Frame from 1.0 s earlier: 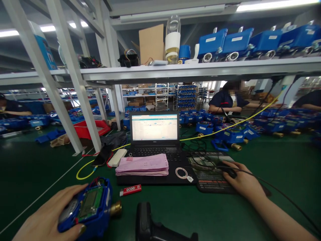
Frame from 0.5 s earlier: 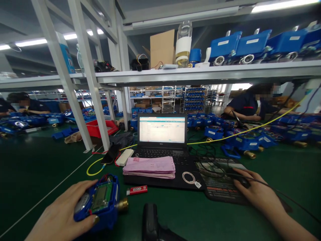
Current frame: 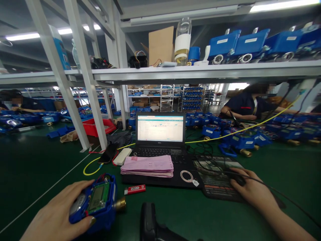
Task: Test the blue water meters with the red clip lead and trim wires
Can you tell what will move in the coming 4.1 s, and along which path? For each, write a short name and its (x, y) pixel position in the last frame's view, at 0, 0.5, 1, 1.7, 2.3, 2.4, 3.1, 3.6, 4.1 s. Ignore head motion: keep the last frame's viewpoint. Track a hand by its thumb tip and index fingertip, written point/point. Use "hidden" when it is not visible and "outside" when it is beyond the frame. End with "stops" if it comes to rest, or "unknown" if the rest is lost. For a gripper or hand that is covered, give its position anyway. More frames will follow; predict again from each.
black barcode scanner: (154, 228) (154, 228) (154, 228) (154, 228) (154, 228) (154, 228) (154, 228) (163, 240) (156, 210)
blue water meter with exposed circuit board: (96, 204) (96, 203) (97, 202) (97, 202) (97, 202) (97, 202) (100, 205) (97, 212) (97, 212)
black computer mouse: (237, 177) (236, 177) (234, 177) (236, 178) (236, 178) (236, 178) (234, 187) stops
left hand: (87, 210)/(86, 185) (88, 208)/(86, 185) (90, 209)/(87, 185) (91, 208)/(88, 184) (90, 209)/(89, 184) (89, 209)/(88, 184) (92, 219)/(95, 186) (90, 227)/(97, 187) (89, 228)/(98, 187)
right hand: (232, 178)/(230, 170) (231, 178)/(229, 170) (231, 178)/(229, 170) (232, 178)/(230, 169) (231, 177)/(229, 169) (231, 178)/(229, 169) (222, 182)/(226, 186) outside/(162, 230) (155, 240)/(149, 233)

